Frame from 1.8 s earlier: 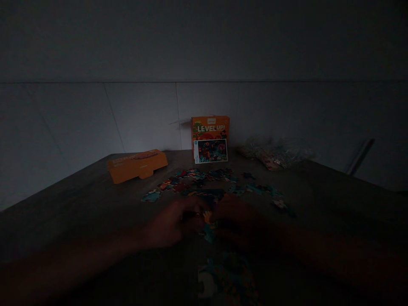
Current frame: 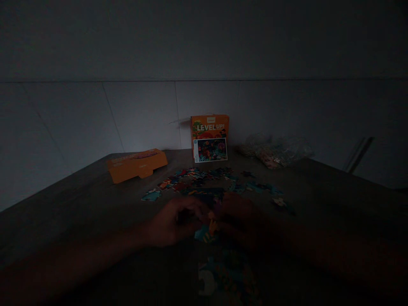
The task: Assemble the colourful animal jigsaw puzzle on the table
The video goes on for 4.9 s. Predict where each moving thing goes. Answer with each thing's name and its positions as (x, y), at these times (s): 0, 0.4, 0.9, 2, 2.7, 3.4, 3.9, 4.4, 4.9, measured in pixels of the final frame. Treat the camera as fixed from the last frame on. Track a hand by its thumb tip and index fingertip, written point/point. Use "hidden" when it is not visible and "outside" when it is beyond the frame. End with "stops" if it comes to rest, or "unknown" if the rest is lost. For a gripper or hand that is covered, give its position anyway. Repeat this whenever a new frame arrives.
teal puzzle piece with orange leaf pattern: (207, 230) (206, 233) (203, 233) (209, 222) stops
left hand: (203, 225)/(204, 225) (203, 221)/(210, 224) (204, 221)/(203, 221) (192, 227)/(206, 218) (203, 229)/(213, 218) (202, 219)/(210, 214) stops
right hand: (219, 224)/(219, 227) (219, 224)/(218, 224) (217, 221)/(216, 224) (221, 209)/(213, 202) (217, 215)/(208, 207) (218, 221)/(207, 216) (218, 220)/(208, 215) (218, 219)/(211, 217) (218, 220)/(211, 217)

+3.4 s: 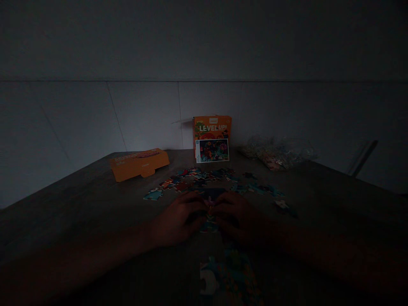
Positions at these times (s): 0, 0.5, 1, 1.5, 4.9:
right hand: (219, 221)/(209, 216) (219, 220)/(210, 216) (219, 220)/(212, 217) (220, 220)/(213, 218) (215, 230)/(209, 216)

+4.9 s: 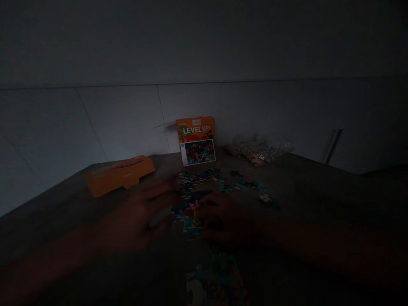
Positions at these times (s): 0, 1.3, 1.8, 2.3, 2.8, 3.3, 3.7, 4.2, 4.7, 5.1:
teal puzzle piece with orange leaf pattern: (195, 221) hidden hidden hidden hidden (207, 211) stops
teal puzzle piece with dark markings: (244, 185) (244, 185) (244, 185) (244, 185) (244, 185) (242, 183) (240, 181) (239, 179) (197, 247) (198, 255)
right hand: (203, 235)/(197, 221) (202, 224)/(195, 219) (202, 222)/(194, 217) (203, 222)/(194, 216) (206, 223)/(193, 223) (229, 183)/(225, 184) (246, 186)/(247, 185) (240, 177)/(242, 176) (206, 246)/(209, 238) (208, 245)/(209, 241)

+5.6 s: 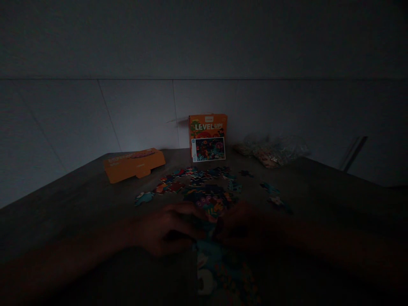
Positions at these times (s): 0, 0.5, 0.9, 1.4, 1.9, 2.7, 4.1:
left hand: (191, 245)/(210, 244) (191, 245)/(213, 239) (191, 244)/(212, 237) (189, 245)/(212, 240) (187, 248)/(217, 247) outside (204, 285)/(233, 239)
right hand: (225, 247)/(218, 247) (237, 257)/(231, 254) (235, 261)/(240, 262) (231, 251)/(247, 256) (233, 251)/(248, 257) (223, 222)/(228, 229) (218, 213)/(207, 200)

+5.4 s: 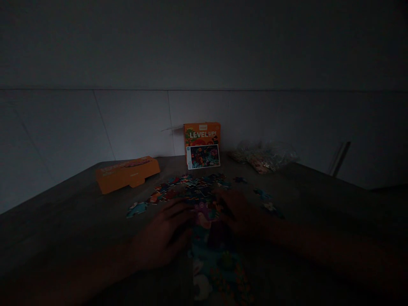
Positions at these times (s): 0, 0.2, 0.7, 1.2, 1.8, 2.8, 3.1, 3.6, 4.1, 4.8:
teal puzzle piece with orange leaf pattern: (218, 204) (218, 203) (201, 219) (196, 224) hidden (190, 223) (195, 235) (195, 234) (196, 221) (225, 208)
left hand: (190, 233)/(202, 219) (190, 235)/(202, 212) (192, 235)/(200, 228) (190, 225)/(192, 216) (195, 249)/(201, 227) (181, 221)/(195, 223) (189, 227)/(196, 228) (190, 227)/(200, 222) (190, 219)/(195, 221) (189, 234)/(196, 238)
right hand: (222, 215)/(213, 193) (219, 219)/(211, 194) (211, 220)/(202, 216) (209, 224)/(207, 230) (210, 240)/(199, 228) (213, 233)/(196, 224) (214, 233)/(196, 225) (214, 233)/(196, 225) (214, 233)/(197, 224) (225, 207)/(218, 196)

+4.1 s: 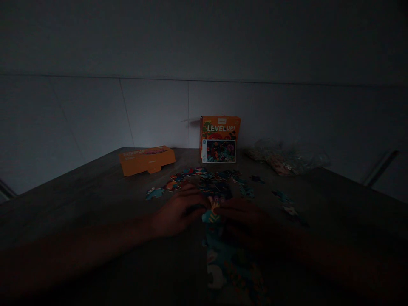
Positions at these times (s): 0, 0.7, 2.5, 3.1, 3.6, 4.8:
teal puzzle piece with orange leaf pattern: (212, 212) (242, 204) stops
light turquoise puzzle piece: (155, 194) (155, 194) (154, 195) (149, 198) (198, 257) hidden
left hand: (206, 210)/(210, 212) (204, 223)/(210, 228) (144, 206)/(151, 197) (143, 207)/(147, 195) (187, 292)/(197, 257) unknown
right hand: (230, 227)/(213, 215) (243, 203)/(236, 191) (231, 225)/(229, 227) (232, 226)/(230, 228) (231, 225)/(228, 227) (233, 227)/(228, 225)

